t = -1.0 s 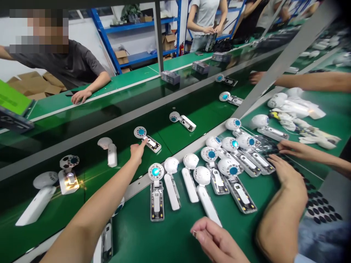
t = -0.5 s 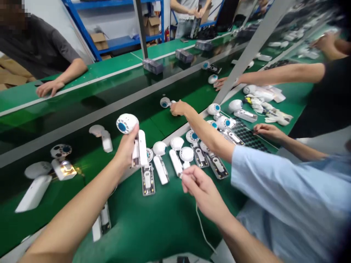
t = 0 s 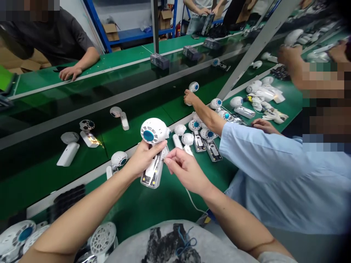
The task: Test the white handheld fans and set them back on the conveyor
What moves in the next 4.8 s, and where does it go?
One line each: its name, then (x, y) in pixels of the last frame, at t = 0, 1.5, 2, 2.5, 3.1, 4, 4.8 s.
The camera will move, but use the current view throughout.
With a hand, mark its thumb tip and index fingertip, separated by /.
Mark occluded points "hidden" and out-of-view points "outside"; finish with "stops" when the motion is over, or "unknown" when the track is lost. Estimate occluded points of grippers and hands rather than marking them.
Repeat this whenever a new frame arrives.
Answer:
white charging cable: (165, 159) (172, 160) (166, 172) (181, 166) (177, 167) (180, 161) (154, 194)
white handheld fan: (154, 150) (135, 103) (135, 103) (135, 103) (135, 103) (141, 114) (141, 185)
soccer-ball pattern handheld fan: (89, 133) (106, 124) (90, 186) (85, 188) (80, 190) stops
white handheld fan: (69, 148) (69, 148) (69, 148) (102, 170) (127, 186) (133, 196) (133, 196)
left hand: (167, 142)/(165, 140) (115, 126)/(102, 121) (94, 183)/(92, 179) unknown
right hand: (165, 159)/(167, 163) (173, 156)/(177, 166) (168, 168)/(171, 178) (182, 162)/(183, 172) (177, 164)/(179, 174) (219, 120)/(208, 129) (155, 195)/(158, 199)

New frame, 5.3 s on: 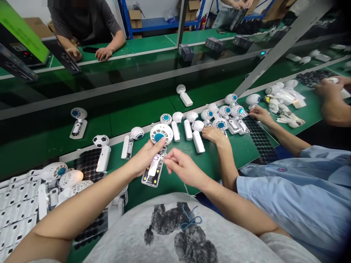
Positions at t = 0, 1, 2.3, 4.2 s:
white charging cable: (165, 160) (185, 139) (159, 149) (188, 145)
white handheld fan: (157, 152) (141, 105) (141, 105) hidden
white handheld fan: (78, 122) (94, 114) (148, 135) hidden
left hand: (167, 137)/(171, 139) (104, 110)/(93, 109) (158, 132)/(157, 137) unknown
right hand: (165, 160)/(168, 163) (186, 137)/(184, 141) (160, 149)/(161, 151) (189, 145)/(187, 149)

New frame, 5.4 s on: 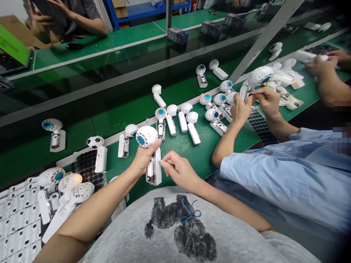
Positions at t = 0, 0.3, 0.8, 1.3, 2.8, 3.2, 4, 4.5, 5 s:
white charging cable: (161, 162) (163, 163) (167, 165) (185, 175) (166, 147) (155, 145) (161, 163) (170, 174) (172, 162)
white handheld fan: (151, 153) (155, 155) (159, 159) (176, 168) (180, 142) stops
white handheld fan: (55, 134) (55, 134) (55, 134) (55, 134) hidden (130, 135) (147, 161) (158, 159) (166, 155)
left hand: (161, 141)/(157, 143) (164, 142)/(162, 148) (163, 141)/(167, 151) (190, 169)/(182, 168) unknown
right hand: (163, 163)/(164, 165) (163, 163)/(165, 167) (166, 166)/(169, 169) (181, 176)/(187, 179) (167, 145)/(168, 151) (158, 146)/(158, 148) (158, 164)/(161, 169) (171, 175)/(173, 178) (171, 162)/(173, 166)

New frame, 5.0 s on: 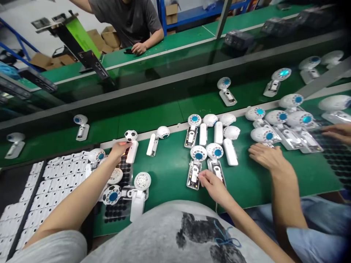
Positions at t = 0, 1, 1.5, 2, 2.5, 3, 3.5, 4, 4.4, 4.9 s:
white charging cable: (200, 175) (212, 171) (216, 172) (213, 168) (195, 166) (192, 171) (203, 158) (202, 151) (197, 150) (197, 165)
soccer-ball pattern handheld fan: (131, 145) (178, 141) (178, 146) (177, 147) (183, 156) (187, 163) (163, 130) (171, 100) (205, 93) (205, 93)
left hand: (134, 140)/(131, 142) (184, 147)/(181, 130) (181, 152)/(179, 133) (182, 153)/(178, 133) (187, 147)/(187, 141) (197, 159)/(195, 152) (170, 128)/(167, 125) (171, 105)/(166, 102) (167, 136)/(157, 134) (153, 123)/(158, 133)
right hand: (199, 175)/(200, 181) (214, 174)/(211, 178) (217, 174)/(213, 177) (216, 170)/(213, 172) (198, 168)/(197, 169) (191, 172)/(194, 175) (199, 161)/(198, 164) (203, 150)/(201, 157) (199, 149)/(197, 154) (199, 166)/(197, 168)

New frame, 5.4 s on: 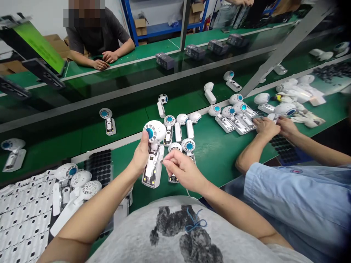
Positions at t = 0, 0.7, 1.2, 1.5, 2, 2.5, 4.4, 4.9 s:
white charging cable: (163, 161) (160, 162) (176, 145) (175, 146) (180, 144) (162, 150) hidden (168, 157)
white handheld fan: (154, 152) (151, 151) (148, 111) (147, 103) (166, 100) stops
white handheld fan: (108, 121) (108, 121) (108, 121) (108, 121) (129, 107) (149, 136) (178, 99) (178, 99)
white handheld fan: (122, 208) (122, 208) (122, 208) (122, 208) (122, 208) (122, 208) (126, 196) (134, 153)
left hand: (144, 131)/(160, 144) (151, 137)/(159, 149) unknown
right hand: (164, 161)/(165, 165) (161, 162)/(163, 166) (176, 145)/(176, 151) (175, 144)/(176, 151) (180, 142)/(179, 147) (163, 151)/(163, 154) unknown

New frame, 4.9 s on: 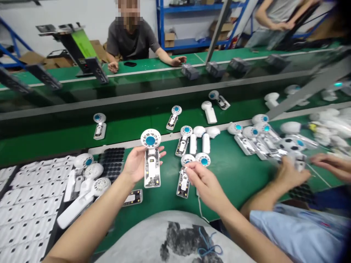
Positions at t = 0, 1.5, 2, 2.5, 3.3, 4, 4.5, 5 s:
white charging cable: (185, 169) (172, 179) (172, 179) (175, 171) (205, 166) (178, 161) (179, 175) (175, 178)
white handheld fan: (151, 157) (167, 169) (166, 169) (168, 158) (183, 115) stops
white handheld fan: (99, 126) (99, 126) (99, 126) (99, 126) (136, 116) (171, 148) (177, 165) (173, 170)
left hand: (149, 146)/(158, 146) (171, 157)/(172, 166) (170, 156)/(170, 167) (165, 152)/(160, 152) (145, 113)/(132, 108) (178, 141)/(173, 146) (187, 161)/(182, 160) (185, 166)/(180, 166)
right hand: (187, 169)/(184, 172) (172, 179)/(175, 184) (172, 178)/(173, 183) (184, 169)/(185, 178) (205, 164)/(201, 173) (181, 162)/(180, 166) (179, 176)/(180, 183) (175, 178)/(176, 185)

